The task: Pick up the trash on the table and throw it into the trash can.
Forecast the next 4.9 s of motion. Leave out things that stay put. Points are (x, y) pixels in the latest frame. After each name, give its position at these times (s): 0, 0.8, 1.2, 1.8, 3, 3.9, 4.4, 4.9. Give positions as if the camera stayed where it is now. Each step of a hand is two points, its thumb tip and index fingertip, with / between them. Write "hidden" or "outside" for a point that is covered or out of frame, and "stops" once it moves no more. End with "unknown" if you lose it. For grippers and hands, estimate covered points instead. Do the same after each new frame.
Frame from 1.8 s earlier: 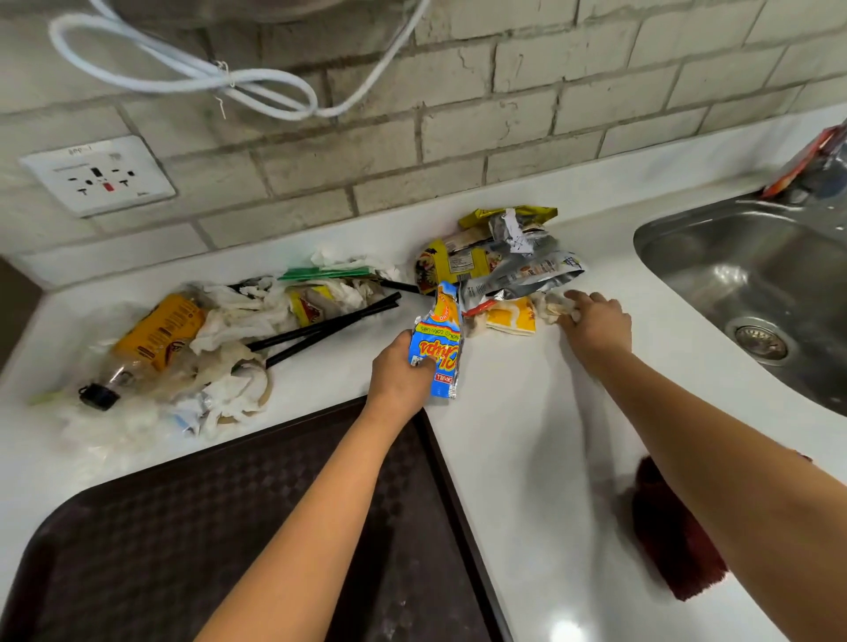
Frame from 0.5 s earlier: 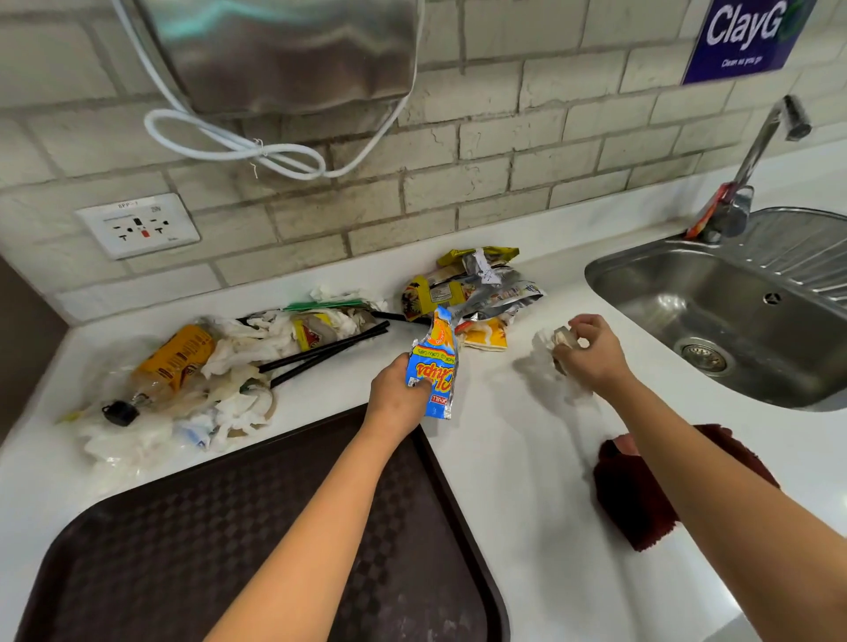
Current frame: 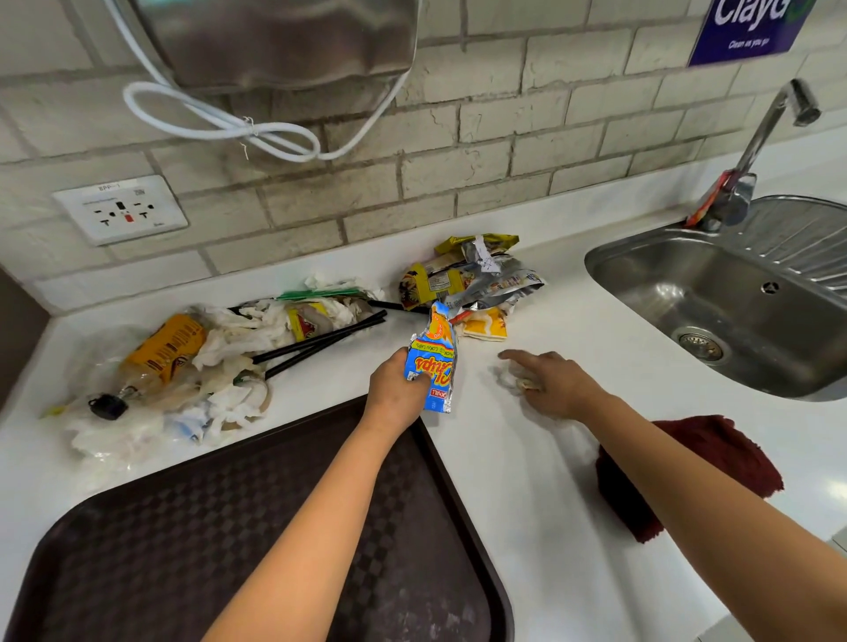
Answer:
blue chips wrapper: (433, 359) (491, 354) (641, 446) outside outside outside outside hidden
crumpled white tissue: (521, 377) (615, 407) (778, 495) outside outside outside stops
left hand: (425, 370)/(423, 358) (490, 410)/(503, 392) (699, 549)/(738, 537) outside outside outside outside (676, 639)/(687, 615)
right hand: (530, 391)/(508, 366) (624, 385)/(624, 369) (824, 477)/(843, 476) outside outside outside outside (721, 606)/(704, 568)

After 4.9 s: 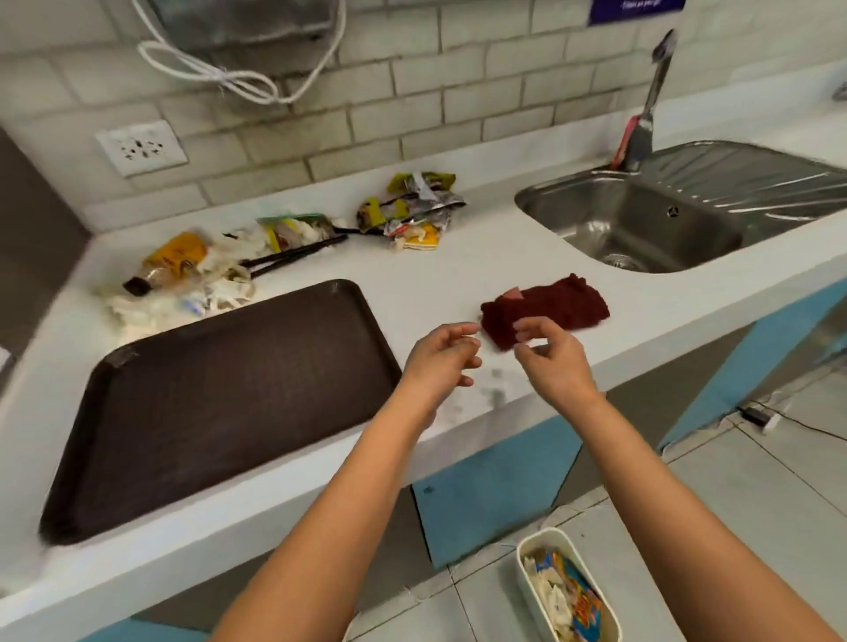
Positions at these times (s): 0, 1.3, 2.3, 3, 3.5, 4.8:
white Clover Chips bag: (426, 209) (421, 177) (382, 167) (354, 162) (364, 178) (389, 193)
red and beige wrapper: hidden hidden hidden (425, 179) (424, 221) (462, 191)
left hand: (469, 340)/(477, 327) (405, 214)/(412, 191) (351, 198)/(362, 181) (309, 197)/(317, 186) (322, 206)/(330, 197) (362, 241)/(354, 213)
right hand: (518, 343)/(510, 325) (442, 175)/(438, 169) (442, 166)/(433, 160) (469, 213)/(465, 219) (447, 256)/(463, 230) (498, 241)/(494, 239)

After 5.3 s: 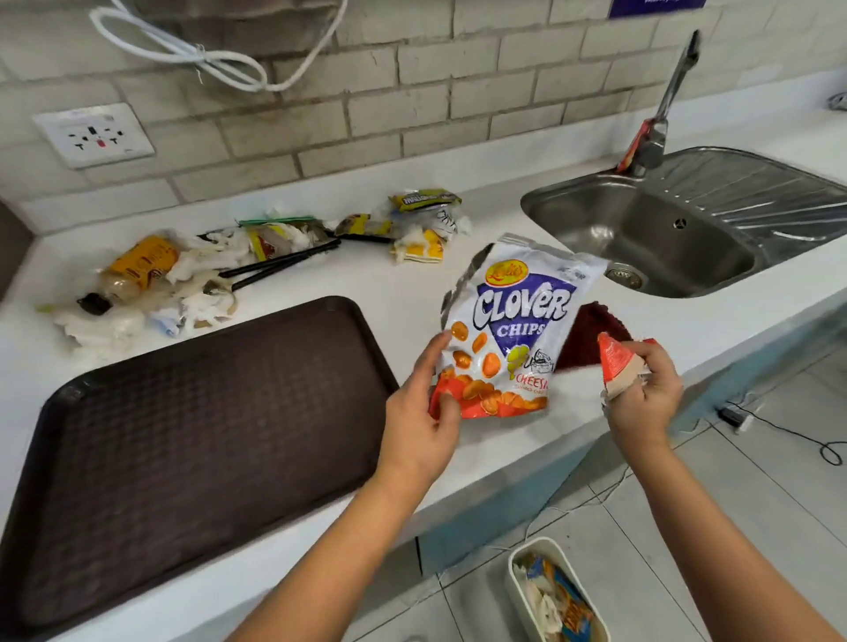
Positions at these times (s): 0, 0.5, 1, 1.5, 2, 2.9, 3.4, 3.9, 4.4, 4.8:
white Clover Chips bag: (510, 328) (643, 565) (576, 621) (558, 584) (544, 588) (523, 589) (532, 591) (532, 595) (555, 599) (555, 599)
red and beige wrapper: (619, 367) (731, 509) (610, 593) (570, 582) (547, 583) (534, 589) (539, 582) (540, 574) (562, 561) hidden
left hand: (449, 388)/(448, 331) (610, 607)/(605, 562) (572, 637)/(550, 603) (560, 605)/(546, 581) (551, 619)/(547, 609) (545, 613)/(541, 601) (552, 616)/(548, 604) (542, 617)/(537, 611) (560, 579)/(560, 570) (605, 527)/(607, 515)
right hand: (616, 366)/(611, 347) (718, 518)/(709, 501) (606, 614)/(604, 606) (570, 603)/(578, 586) (553, 599)/(554, 577) (529, 610)/(537, 589) (545, 599)/(546, 590) (539, 605)/(545, 594) (572, 607)/(563, 592) (609, 536)/(596, 513)

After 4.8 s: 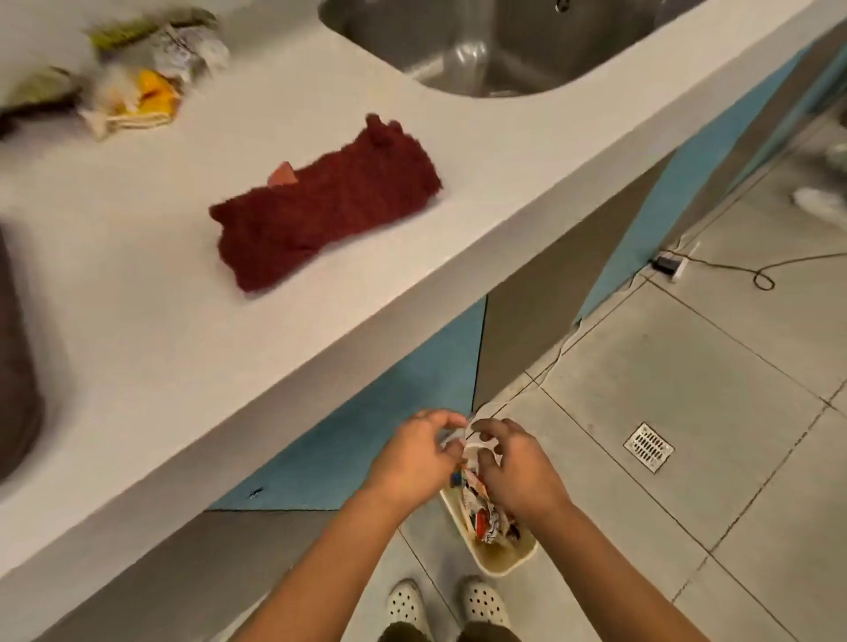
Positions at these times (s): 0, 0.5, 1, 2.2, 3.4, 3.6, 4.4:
white paper scrap with black print: (179, 50) (179, 50) (179, 50) (167, 40) (217, 76) (227, 84) outside
left hand: (465, 441)/(472, 421) (264, 320)/(284, 278) outside outside outside/(9, 57) outside outside
right hand: (482, 444)/(467, 418) (351, 241)/(308, 189) outside (157, 37)/(143, 27) (207, 80)/(202, 57) (215, 78)/(218, 73) outside

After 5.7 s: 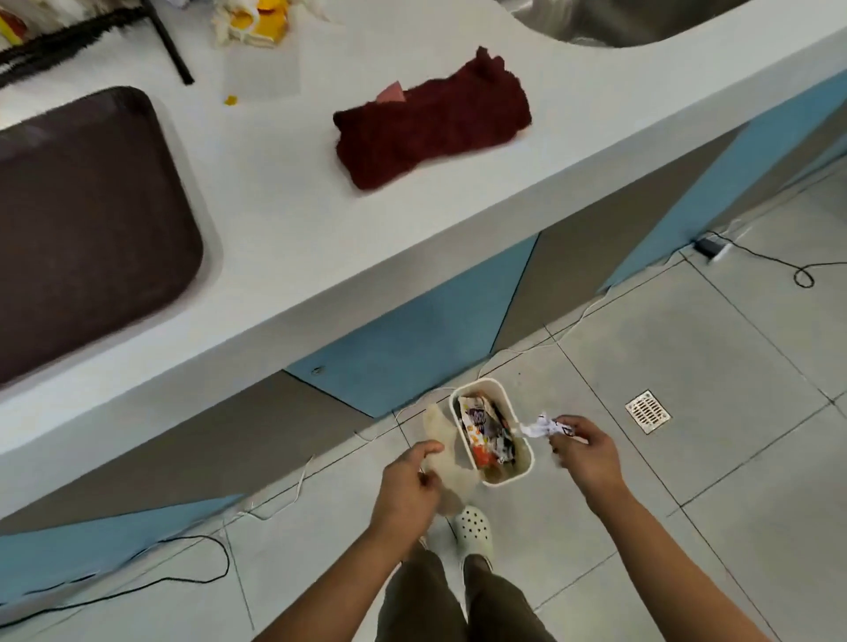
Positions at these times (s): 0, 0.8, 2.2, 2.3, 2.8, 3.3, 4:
brown paper piece: (447, 457) (473, 420) hidden hidden hidden hidden hidden
white paper scrap with black print: (548, 428) (518, 473) (501, 442) stops
black straw: (167, 42) (167, 42) (167, 42) (167, 42) (167, 42) (159, 28) (174, 10)
clear plastic wrapper with yellow tab: (259, 73) (259, 73) (259, 73) (259, 73) (259, 73) (259, 73) (306, 85)
left hand: (438, 469)/(447, 441) (479, 433)/(477, 413) (507, 342)/(518, 323) (502, 297)/(518, 271) (225, 135)/(234, 107) (145, 39)/(163, 26) (149, 42)/(164, 30)
right hand: (549, 436)/(551, 429) (525, 461)/(528, 451) (540, 346)/(535, 316) (530, 301)/(523, 266) (334, 133)/(312, 107) (249, 67)/(310, 31) (318, 70)/(317, 57)

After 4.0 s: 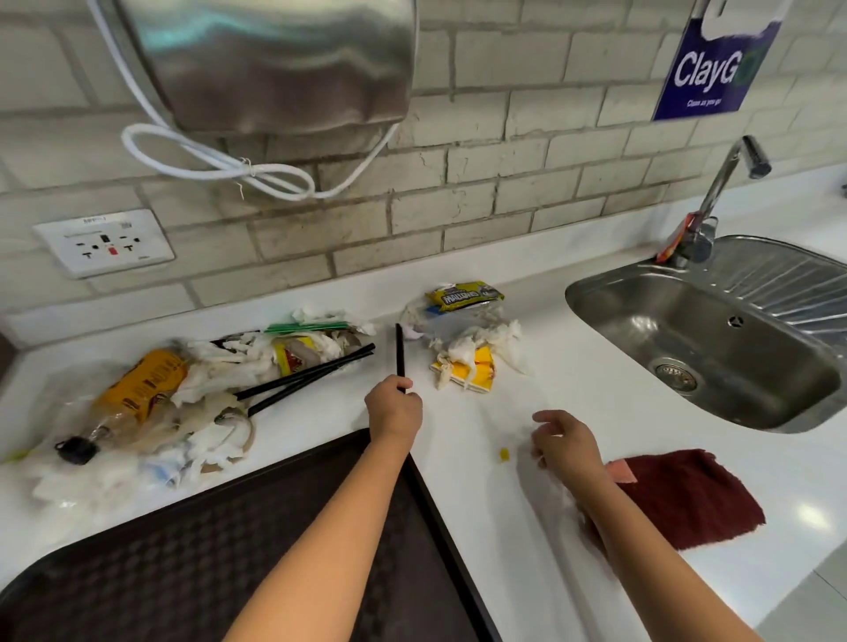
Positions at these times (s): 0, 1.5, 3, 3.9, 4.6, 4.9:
black straw: (400, 355) outside outside outside hidden hidden
clear plastic wrapper with yellow tab: (519, 434) outside outside outside hidden hidden
left hand: (403, 399)/(410, 385) outside outside outside (426, 472)/(436, 450) (426, 410)/(429, 393)
right hand: (545, 436)/(538, 420) outside outside outside (542, 470)/(529, 457) (519, 430)/(507, 417)

